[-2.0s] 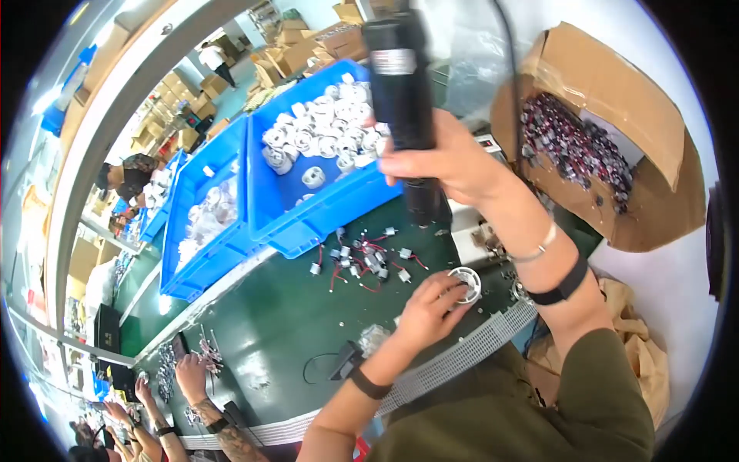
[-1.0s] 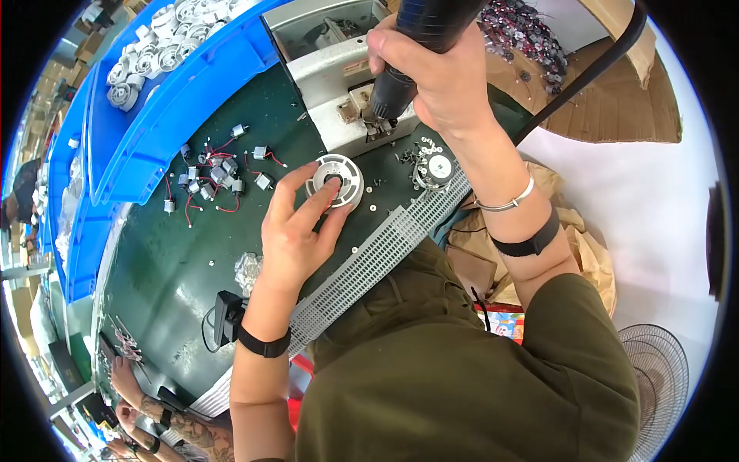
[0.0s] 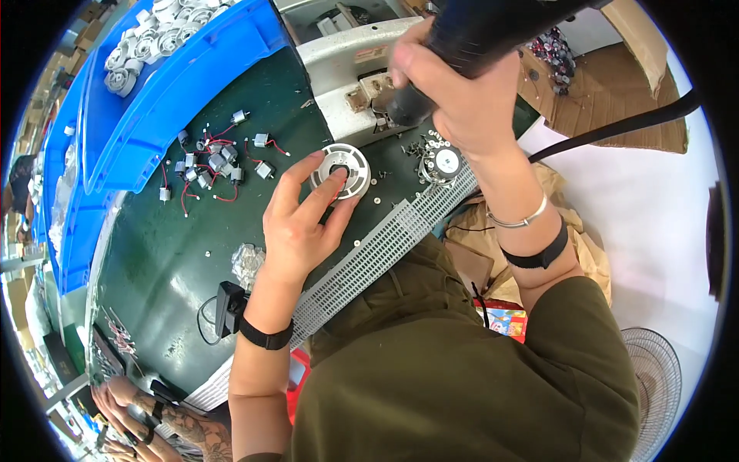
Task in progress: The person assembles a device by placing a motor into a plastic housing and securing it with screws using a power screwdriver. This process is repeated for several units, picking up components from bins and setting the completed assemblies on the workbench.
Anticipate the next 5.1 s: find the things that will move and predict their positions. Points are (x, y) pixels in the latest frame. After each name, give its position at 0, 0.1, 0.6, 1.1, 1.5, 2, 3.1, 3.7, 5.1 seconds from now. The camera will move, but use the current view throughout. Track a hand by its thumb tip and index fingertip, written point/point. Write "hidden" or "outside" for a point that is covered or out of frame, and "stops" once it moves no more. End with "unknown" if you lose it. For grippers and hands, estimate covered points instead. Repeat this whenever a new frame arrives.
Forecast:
black power screwdriver: (471, 35) (484, 34) (384, 55) (379, 63) (381, 61) (376, 51) outside stops
round white plastic housing: (342, 173) (345, 170) (349, 165) (350, 167) (350, 168) (352, 172) (142, 260) (119, 276) hidden
left hand: (349, 197)/(342, 176) (352, 195)/(342, 173) (355, 193)/(346, 171) (357, 192)/(348, 173) (358, 193)/(346, 172) (361, 200)/(349, 176) (149, 257)/(116, 254) (146, 89)/(153, 67) (364, 195)/(322, 150)
right hand: (400, 45)/outside (405, 29)/outside (300, 58)/(311, 44) (307, 80)/(309, 50) (301, 59)/(309, 42) (265, 96)/(281, 81) (254, 187)/(242, 158) (262, 207)/(247, 187) (354, 174)/(347, 150)

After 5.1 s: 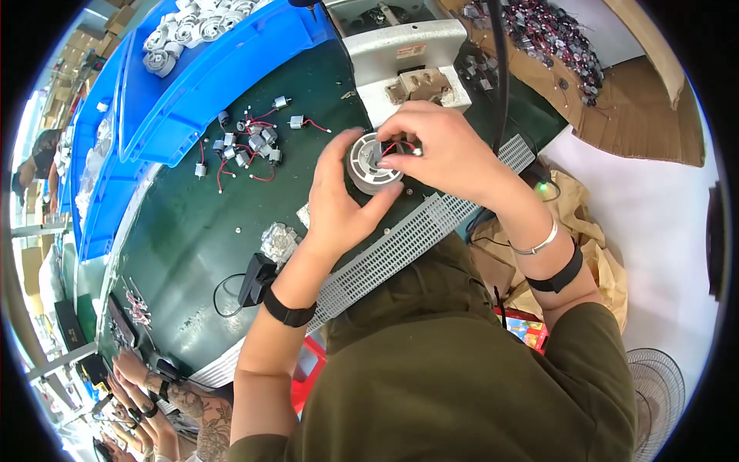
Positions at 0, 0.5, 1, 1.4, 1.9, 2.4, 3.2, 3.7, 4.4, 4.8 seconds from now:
black power screwdriver: (304, 3) (304, 3) outside (463, 42) (465, 50) (473, 59) (450, 58) (456, 53) outside outside
round white plastic housing: (374, 161) (378, 162) (381, 160) (376, 165) (375, 165) (376, 161) (381, 161) (383, 161) (161, 233) (128, 266)
small motor with red wires: hidden hidden hidden hidden hidden hidden (292, 122) (292, 122) (292, 122) (303, 143)
left hand: (395, 185)/(358, 138) (388, 192)/(348, 148) (386, 195)/(382, 158) (378, 189)/(379, 160) (383, 191)/(378, 163) (386, 186)/(377, 161) unknown
right hand: (388, 163)/(383, 139) (321, 37)/outside unknown

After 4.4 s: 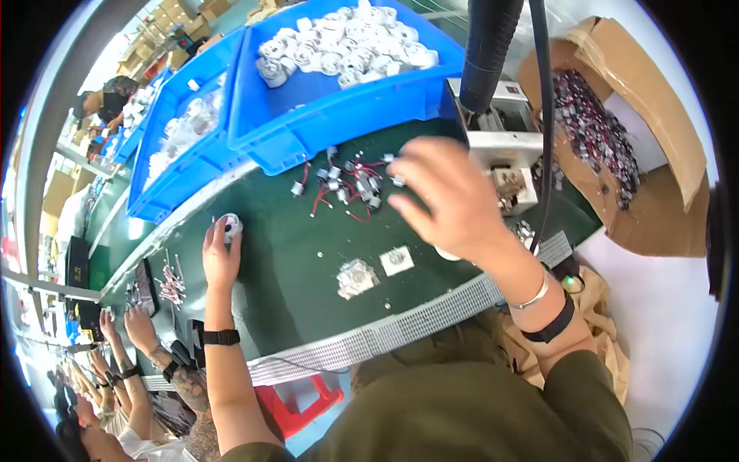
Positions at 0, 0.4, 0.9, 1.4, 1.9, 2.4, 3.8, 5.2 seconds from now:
black power screwdriver: (491, 40) (491, 40) (491, 40) (491, 40) (491, 40) (491, 40) (491, 40) (558, 152)
round white plastic housing: (230, 228) (183, 242) (183, 242) (183, 242) (183, 242) hidden hidden hidden
round white plastic housing: hidden hidden hidden (359, 85) (483, 231) (459, 233) stops
small motor with red wires: (398, 180) (404, 200) (412, 226) (467, 190) (509, 204) (466, 226) (458, 232) hidden
left hand: (238, 235)/(224, 216) (286, 107)/(275, 83) (365, 100)/(373, 92) (368, 102)/(349, 63) (484, 258)/(477, 209) (463, 252)/(459, 208) (455, 263)/(461, 239) (452, 252)/(458, 230)
right hand: (401, 204)/(397, 165) (415, 194)/(412, 188) (421, 232)/(410, 217) (469, 206)/(469, 175) (518, 220)/(515, 198) (479, 234)/(477, 213) (465, 22)/(495, 2) (526, 152)/(535, 130)

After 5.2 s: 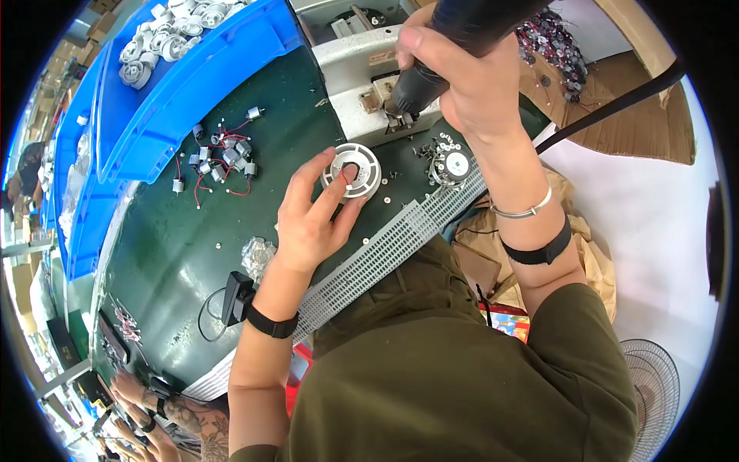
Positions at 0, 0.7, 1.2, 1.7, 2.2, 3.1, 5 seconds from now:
black power screwdriver: (456, 35) (473, 39) (404, 78) (401, 78) (396, 62) outside (303, 15)
round white plastic housing: (352, 172) (353, 170) (355, 167) (355, 167) (355, 171) (184, 206) hidden
left hand: (356, 197)/(351, 170) (360, 198)/(349, 173) (366, 191)/(351, 174) (367, 190)/(352, 173) (368, 195)/(351, 176) (192, 213)/(181, 213) (371, 198)/(354, 143)
right hand: (397, 44)/(407, 12) (395, 58)/(404, 34) (331, 120)/(327, 90) (338, 118)/(341, 86) (310, 91)/(327, 51) (243, 40)/(278, 1) (375, 129)/(364, 96)

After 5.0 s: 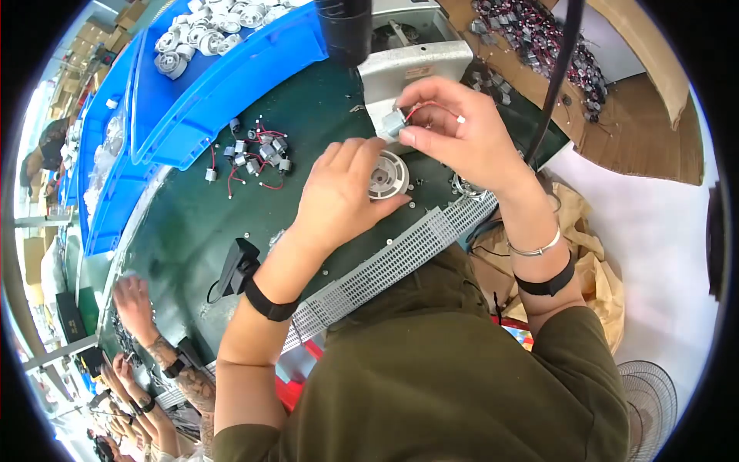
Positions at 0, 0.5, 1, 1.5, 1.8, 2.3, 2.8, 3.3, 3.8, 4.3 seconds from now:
black power screwdriver: (345, 25) (345, 25) outside (473, 51) (466, 59) (527, 59) (526, 56) (495, 61) (473, 67) (446, 69)
small motor with red wires: (394, 121) hidden hidden hidden hidden hidden hidden hidden (378, 174) (386, 172)
left hand: (396, 200)/(384, 148) (384, 202)/(369, 150) (387, 205)/(388, 180) (380, 199)/(379, 173) (381, 203)/(382, 175) (382, 201)/(380, 175) (386, 206)/(378, 174) (390, 169)/(386, 153) (380, 183)/(360, 149) (384, 201)/(380, 174)
right hand: (405, 136)/(397, 105) (395, 180)/(379, 167) outside (436, 8)/(449, 0) (435, 22)/(444, 21) (447, 58)/(472, 15) (464, 33)/outside (390, 7)/outside (381, 38)/outside (363, 52)/(374, 18)

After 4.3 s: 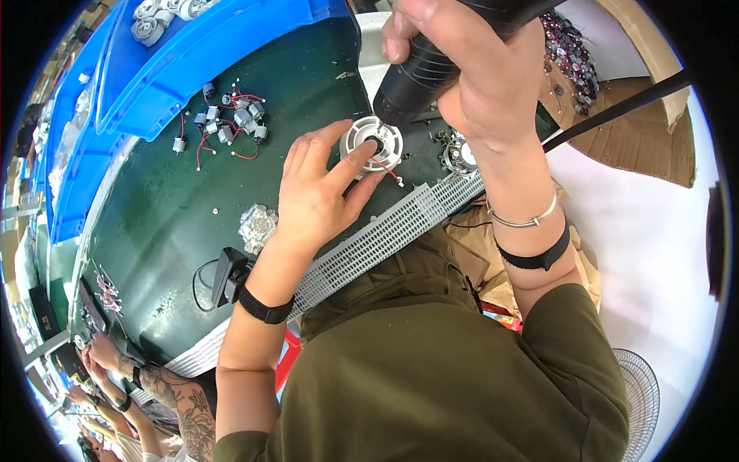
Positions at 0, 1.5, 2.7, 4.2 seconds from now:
black power screwdriver: (453, 40) outside outside outside
round white plastic housing: (373, 146) (192, 177) (139, 231) (139, 231)
small motor with red wires: hidden hidden (298, 169) (373, 115)
left hand: (369, 176)/(368, 146) (209, 187)/(178, 170) (211, 34)/(216, 25) (383, 175)/(365, 114)
right hand: outside outside (307, 185)/(296, 165) (385, 131)/(378, 100)

